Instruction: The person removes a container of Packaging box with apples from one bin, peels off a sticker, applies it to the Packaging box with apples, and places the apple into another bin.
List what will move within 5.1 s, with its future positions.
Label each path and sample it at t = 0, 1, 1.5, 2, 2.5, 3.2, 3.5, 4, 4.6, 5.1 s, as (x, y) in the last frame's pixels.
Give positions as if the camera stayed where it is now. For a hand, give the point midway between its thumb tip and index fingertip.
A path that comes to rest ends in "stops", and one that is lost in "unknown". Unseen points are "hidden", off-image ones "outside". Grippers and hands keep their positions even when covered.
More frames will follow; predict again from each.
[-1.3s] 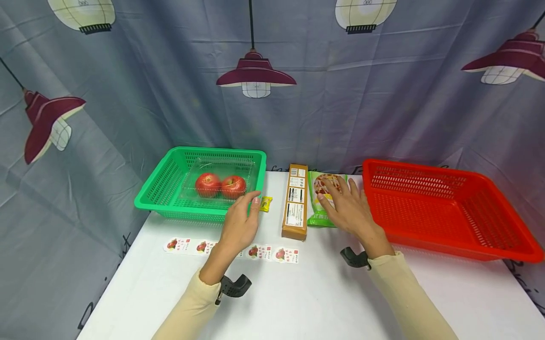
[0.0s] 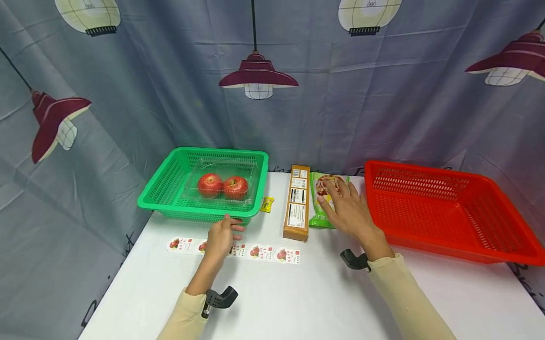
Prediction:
clear plastic box with two apples: (223, 181) (223, 181) (223, 181) (223, 181) (223, 181) (223, 181) (223, 181) (210, 177) stops
right hand: (328, 191) (300, 184) (268, 186) (242, 186) (232, 187) (225, 183) (233, 178) (239, 174) stops

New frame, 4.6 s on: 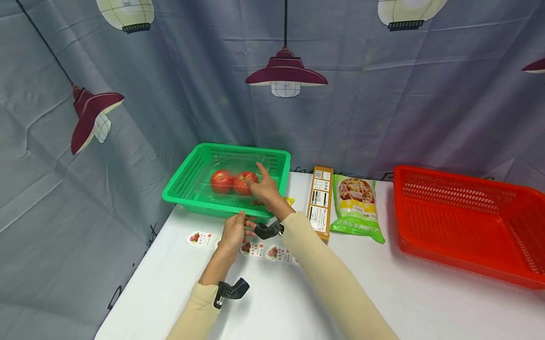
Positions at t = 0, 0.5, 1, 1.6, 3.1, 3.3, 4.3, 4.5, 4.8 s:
right hand: (257, 171) (259, 173) (260, 170) (260, 169) (267, 171) (268, 172) (277, 175) (279, 175) (282, 176)

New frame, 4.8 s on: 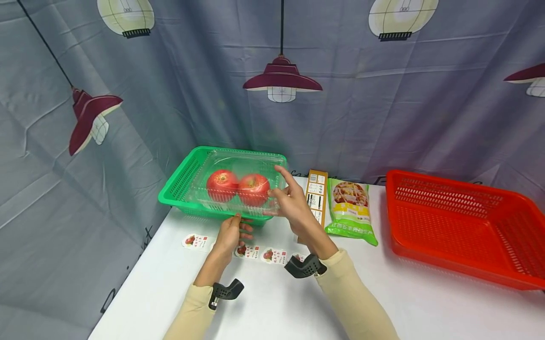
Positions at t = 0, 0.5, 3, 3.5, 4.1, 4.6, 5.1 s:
clear plastic box with two apples: (238, 182) (241, 184) (273, 212) (279, 221) (290, 236) (306, 249) (317, 263)
right hand: (278, 178) (283, 181) (325, 214) (333, 224) (344, 241) (360, 256) (371, 272)

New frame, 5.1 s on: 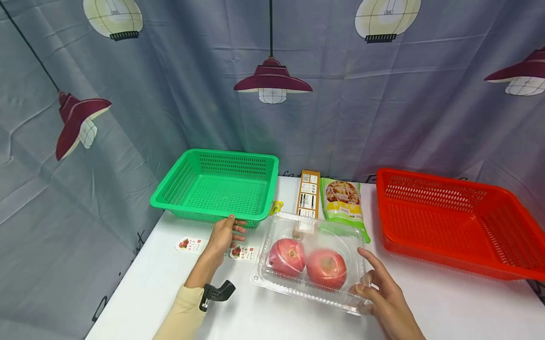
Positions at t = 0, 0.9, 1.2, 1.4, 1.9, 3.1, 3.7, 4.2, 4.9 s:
clear plastic box with two apples: (311, 262) (316, 285) stops
single fruit label sticker: (189, 245) (189, 245) (189, 245) (189, 245) (189, 245) (189, 245) (189, 245) (185, 244) (184, 223)
left hand: (243, 220) (244, 220) (244, 220) (244, 220) (242, 221) (197, 240) (184, 247) (174, 244) (172, 222)
right hand: (363, 268) (369, 289) (365, 290) (364, 289) (365, 292) (371, 291) stops

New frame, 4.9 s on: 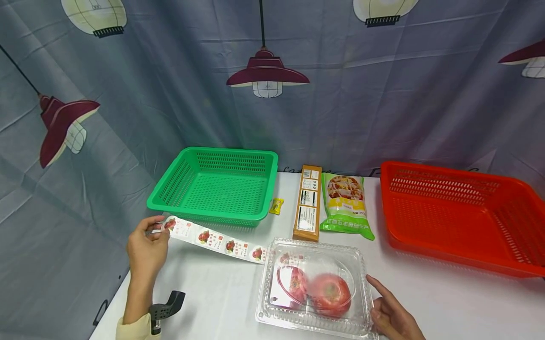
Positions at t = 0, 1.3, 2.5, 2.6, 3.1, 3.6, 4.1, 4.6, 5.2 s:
white strip of fruit stickers: (231, 246) (248, 237) (267, 248) (270, 249) (276, 246) (282, 252) (276, 251) (302, 270) (246, 244)
single fruit label sticker: (177, 228) (224, 204) (285, 236) (288, 240) (309, 268) (328, 277) (329, 283) (327, 285) (329, 294)
left hand: (167, 225) (218, 203) (283, 242) (287, 244) (314, 269) (329, 279) (325, 276) (299, 260) (243, 232)
right hand: (373, 295) (373, 295) (371, 267) (368, 268) (352, 285) (337, 290) (340, 298) stops

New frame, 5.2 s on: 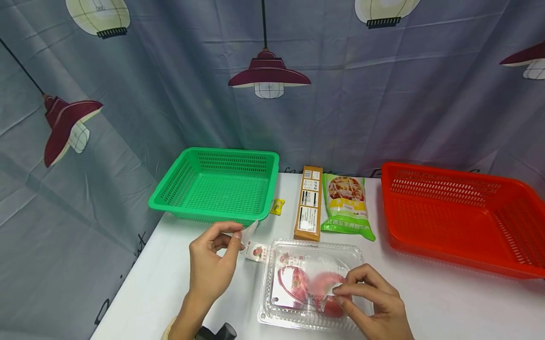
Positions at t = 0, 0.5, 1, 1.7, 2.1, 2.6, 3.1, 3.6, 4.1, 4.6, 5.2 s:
white strip of fruit stickers: (248, 244) (237, 245) (233, 245) (234, 253) stops
single fruit label sticker: (330, 293) (330, 292) (333, 288) (339, 286) (336, 283) (332, 274) (323, 273) (322, 277) stops
left hand: (245, 232) (203, 224) (182, 233) (167, 247) (180, 251) (207, 257) (229, 262) (235, 263) (238, 263) (242, 262) (272, 268)
right hand: (341, 298) (342, 291) (346, 286) (343, 273) (340, 269) (333, 267) (325, 269) (322, 272) (320, 277) stops

